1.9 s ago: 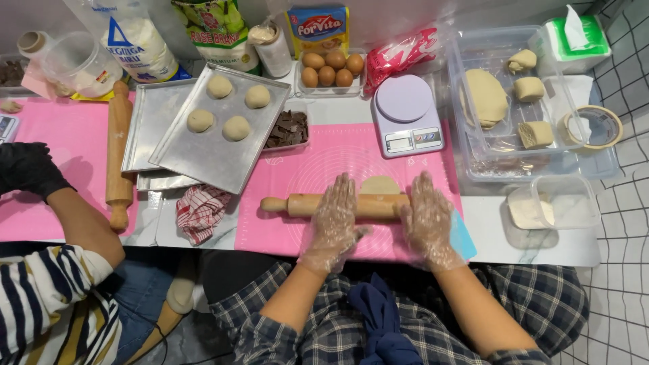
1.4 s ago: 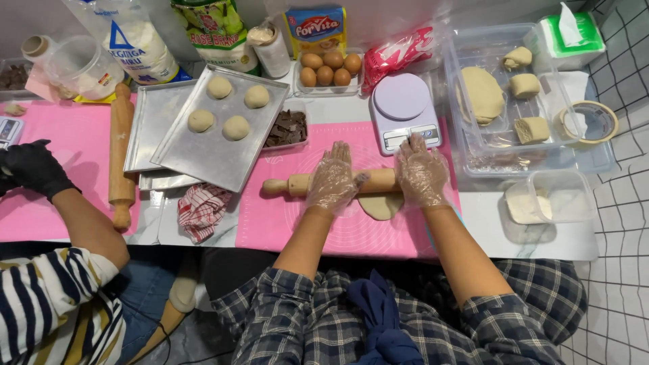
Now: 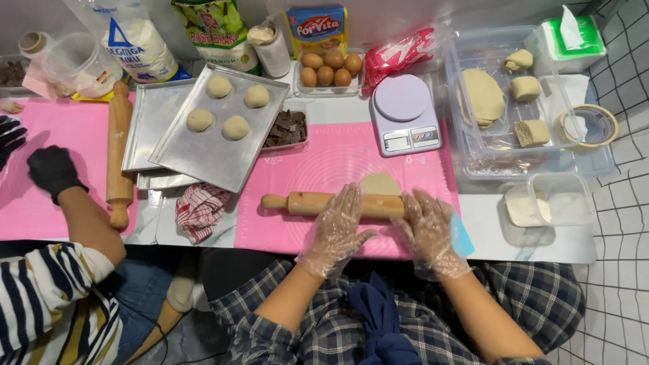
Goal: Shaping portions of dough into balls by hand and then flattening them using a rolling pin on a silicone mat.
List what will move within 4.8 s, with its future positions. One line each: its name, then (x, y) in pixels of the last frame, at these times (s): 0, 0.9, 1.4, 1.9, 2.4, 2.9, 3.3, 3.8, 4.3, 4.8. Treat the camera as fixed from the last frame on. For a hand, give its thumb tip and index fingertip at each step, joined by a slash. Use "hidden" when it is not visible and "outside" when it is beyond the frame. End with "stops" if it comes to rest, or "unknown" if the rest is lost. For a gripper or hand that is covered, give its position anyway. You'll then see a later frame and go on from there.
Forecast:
wooden rolling pin: (348, 205) (314, 179) (320, 180) (345, 192) (344, 208) (345, 185) (345, 199) (345, 206) (343, 185) (344, 217)
flattened dough piece: (381, 193) (378, 198) (369, 197) stops
left hand: (375, 239)/(358, 192) (325, 192)/(308, 168) (330, 199)/(316, 171) (364, 205)/(347, 190) (370, 230)/(354, 198) (360, 159)/(341, 135) (370, 202)/(349, 160) (367, 225)/(348, 176) (358, 165)/(336, 130) (370, 258)/(344, 203)
right hand: (405, 225)/(404, 192) (377, 191)/(381, 188) (371, 222)/(367, 203) (387, 162)/(392, 140) (399, 221)/(412, 191) (391, 146)/(403, 120) (397, 183)/(408, 154) (387, 205)/(411, 173) (386, 152)/(399, 129) (389, 235)/(408, 200)

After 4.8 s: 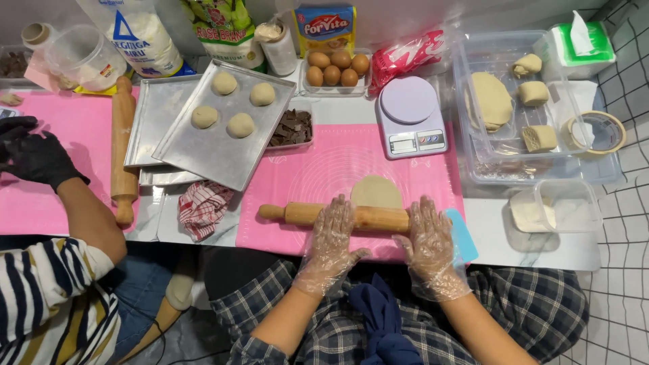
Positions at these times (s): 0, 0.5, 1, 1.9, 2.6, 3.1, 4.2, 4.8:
wooden rolling pin: (349, 217) (348, 181) (348, 203) (354, 220) (350, 178) (352, 205) (356, 171) (329, 149)
left hand: (375, 258)/(350, 203) (367, 167)/(339, 132) (372, 232)/(348, 177) (375, 268)/(355, 211) (368, 170)/(346, 132) (376, 250)/(358, 190) (349, 191)/(346, 165) (321, 179)/(309, 145)
right hand: (394, 236)/(414, 201) (392, 151)/(405, 127) (400, 198)/(404, 173) (400, 239)/(405, 213) (391, 147)/(404, 124) (406, 203)/(411, 174) (399, 188)/(405, 194) (364, 180)/(372, 180)

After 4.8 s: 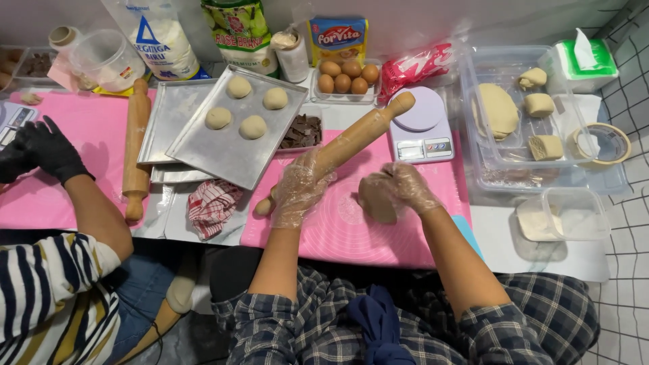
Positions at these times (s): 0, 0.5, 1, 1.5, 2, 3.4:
wooden rolling pin: (338, 152) (336, 157) (341, 161) stops
flattened dough piece: (379, 198) (393, 201) (391, 202) (390, 203) (389, 200) (393, 205)
left hand: (329, 181)/(319, 147) (330, 184)/(320, 151) (331, 186)/(326, 153) stops
right hand: (371, 184)/(379, 185) (403, 195)/(411, 192) (379, 226)/(393, 186) (390, 216)/(413, 182) (369, 227)/(389, 189) (421, 190)/(423, 185)

